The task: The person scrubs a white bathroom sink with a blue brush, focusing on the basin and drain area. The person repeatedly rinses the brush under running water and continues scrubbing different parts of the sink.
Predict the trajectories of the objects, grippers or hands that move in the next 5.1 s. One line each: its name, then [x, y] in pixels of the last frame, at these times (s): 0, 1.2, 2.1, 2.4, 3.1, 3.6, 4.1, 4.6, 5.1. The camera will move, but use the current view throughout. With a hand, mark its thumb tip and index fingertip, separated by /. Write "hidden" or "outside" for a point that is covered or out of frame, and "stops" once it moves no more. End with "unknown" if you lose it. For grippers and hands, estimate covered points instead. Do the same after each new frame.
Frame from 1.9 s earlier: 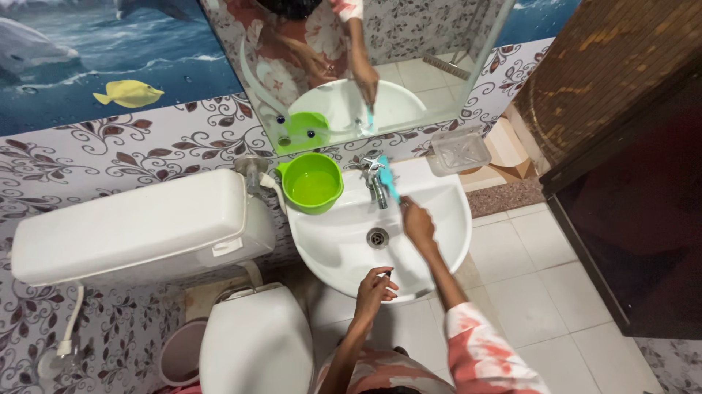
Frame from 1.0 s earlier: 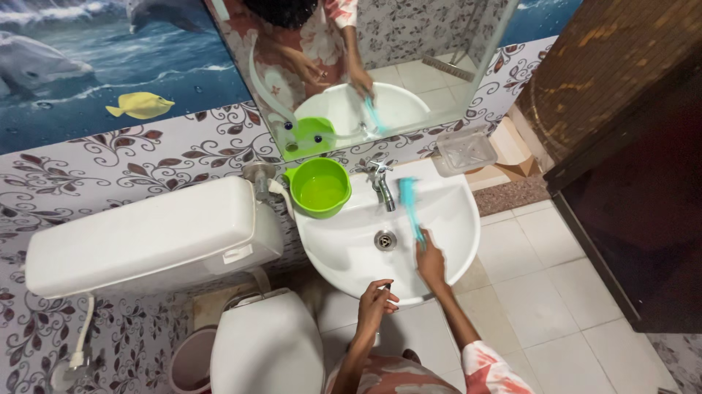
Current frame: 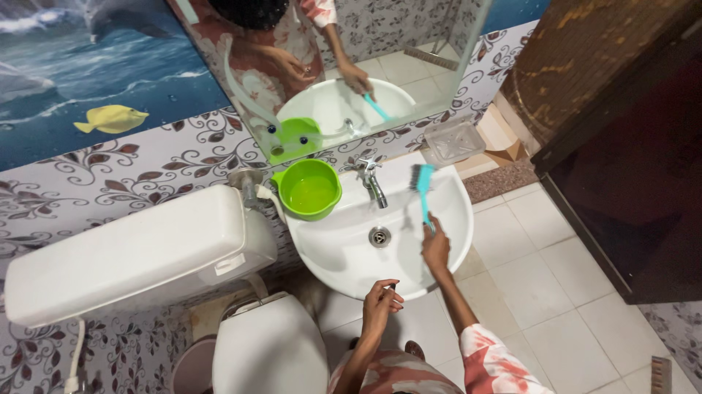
turquoise scrub brush: [424, 202] [433, 203] [434, 201] [402, 211] [438, 203] [442, 201] [440, 206] [430, 204] [432, 205]
left hand: [390, 290]/[397, 284] [400, 290]/[408, 285] [401, 289]/[409, 282] [402, 287]/[409, 281] [387, 287]/[395, 283] [384, 289]/[393, 284] [381, 281]/[390, 276] [382, 277]/[392, 273] [379, 283]/[388, 279]
right hand: [425, 226]/[427, 215] [431, 227]/[435, 216] [432, 222]/[436, 213] [411, 234]/[414, 221] [438, 225]/[443, 214] [440, 229]/[445, 212] [431, 227]/[442, 213] [413, 225]/[425, 215] [410, 225]/[425, 216]

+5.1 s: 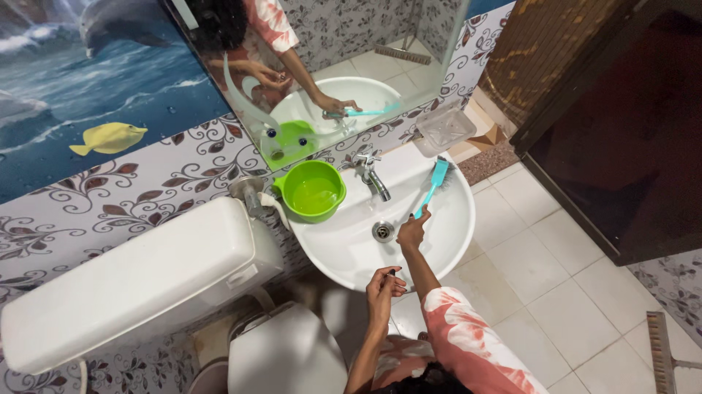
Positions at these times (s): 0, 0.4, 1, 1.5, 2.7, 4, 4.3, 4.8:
turquoise scrub brush: [430, 194] [409, 218] [400, 220] [403, 202] [397, 219] [394, 253] [380, 250] [376, 264]
left hand: [391, 275]/[399, 270] [379, 285]/[386, 278] [391, 273]/[399, 268] [391, 263]/[396, 258] [440, 283]/[437, 275] [441, 285]/[436, 277] [452, 282]/[445, 275] [446, 286]/[437, 282]
right hand: [411, 216]/[424, 206] [396, 237]/[406, 227] [412, 236]/[407, 225] [432, 196]/[419, 194] [408, 204]/[405, 206] [423, 237]/[402, 240] [408, 242]/[386, 243] [416, 256]/[388, 256]

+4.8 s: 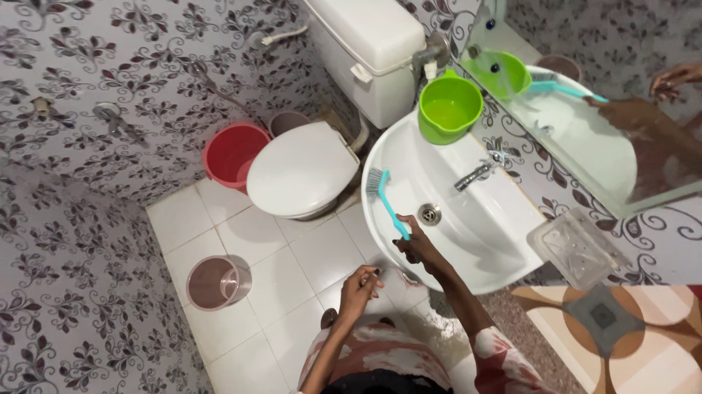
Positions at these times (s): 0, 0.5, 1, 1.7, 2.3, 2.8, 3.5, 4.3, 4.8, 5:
turquoise scrub brush: [388, 207] [392, 188] [393, 178] [393, 197] [420, 213] [410, 224] [412, 203] [390, 185] [387, 189] [384, 205]
left hand: [374, 276]/[377, 269] [395, 279]/[399, 270] [376, 272]/[380, 266] [372, 266]/[377, 260] [409, 320]/[415, 320] [381, 269]/[389, 268] [375, 272]/[384, 274] [365, 203]/[375, 210] [391, 225]/[405, 200] [394, 229]/[405, 221]
right hand: [401, 247]/[398, 221] [395, 204]/[398, 200] [395, 196]/[398, 191] [394, 216]/[398, 211] [415, 235]/[423, 223] [408, 242]/[415, 230] [413, 228]/[417, 206] [390, 213]/[394, 199] [393, 217]/[397, 204] [391, 217]/[390, 216]

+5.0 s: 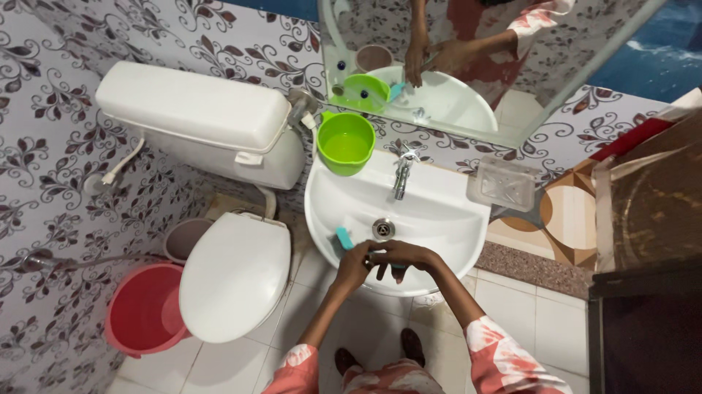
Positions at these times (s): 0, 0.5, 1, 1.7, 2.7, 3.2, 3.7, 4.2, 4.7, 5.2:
turquoise scrub brush: [350, 247] [388, 257] [390, 269] [413, 278] [416, 274] [415, 268] [427, 262] [420, 268] [420, 268] [400, 267]
left hand: [375, 260]/[376, 246] [394, 273]/[395, 266] [389, 278]/[382, 267] [397, 296]/[406, 282] [386, 291]/[402, 275] [391, 276]/[405, 264] [403, 272]/[416, 259] [399, 275]/[410, 264] [392, 274]/[411, 262] [405, 284]/[406, 287]
right hand: [372, 257]/[366, 254] [414, 239]/[405, 237] [419, 248]/[408, 250] [422, 251]/[412, 249] [430, 256]/[420, 255] [432, 250]/[422, 250] [442, 246]/[428, 251] [444, 241]/[431, 246] [442, 242]/[430, 246] [446, 235]/[434, 239]

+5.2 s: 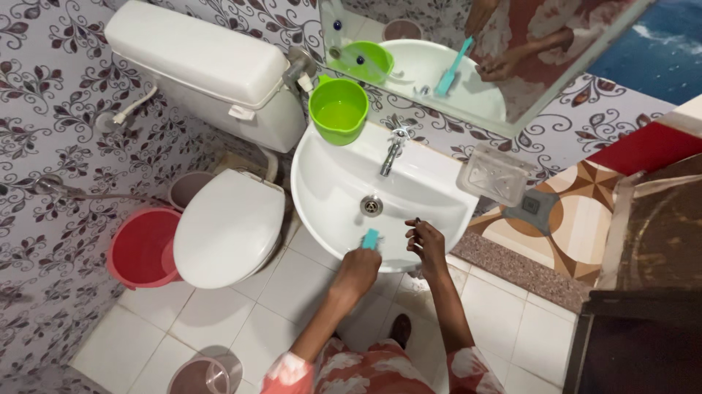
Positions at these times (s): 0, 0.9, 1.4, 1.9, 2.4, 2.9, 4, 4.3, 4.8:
turquoise scrub brush: [369, 247] [362, 246] [351, 228] [338, 192] [340, 196] [326, 186] [310, 181] [315, 187] [317, 181]
left hand: [370, 264]/[371, 267] [370, 272]/[380, 266] [357, 288]/[362, 269] [328, 301]/[332, 291] [358, 324]/[362, 305] [371, 314]/[372, 301] [332, 298]/[344, 293] [332, 301]/[345, 295] [336, 303]/[349, 298]
right hand: [418, 222]/[406, 224] [372, 246]/[369, 248] [357, 241]/[357, 228] [342, 216]/[345, 195] [358, 218]/[353, 202] [329, 206]/[333, 193] [323, 205]/[323, 189] [326, 203]/[324, 188] [328, 200]/[324, 187]

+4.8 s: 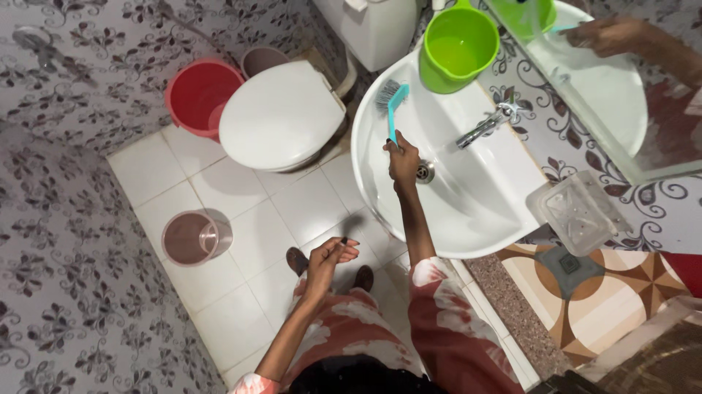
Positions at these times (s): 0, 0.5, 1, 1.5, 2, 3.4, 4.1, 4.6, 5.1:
turquoise scrub brush: [391, 121] [382, 127] [379, 129] [388, 124] [384, 114] [395, 155] [395, 154] [389, 188] [396, 191]
left hand: [341, 240]/[355, 244] [340, 240]/[352, 244] [334, 238]/[348, 239] [335, 238]/[348, 241] [338, 237]/[351, 239] [352, 225]/[363, 229] [355, 227]/[365, 231] [381, 216]/[381, 189] [383, 221]/[411, 189]
right hand: [390, 146]/[393, 131] [384, 151]/[388, 137] [377, 156]/[383, 138] [385, 151]/[391, 133] [381, 143]/[389, 127] [386, 170]/[393, 167] [388, 172]/[394, 167] [396, 207]/[394, 194] [384, 214]/[392, 211]

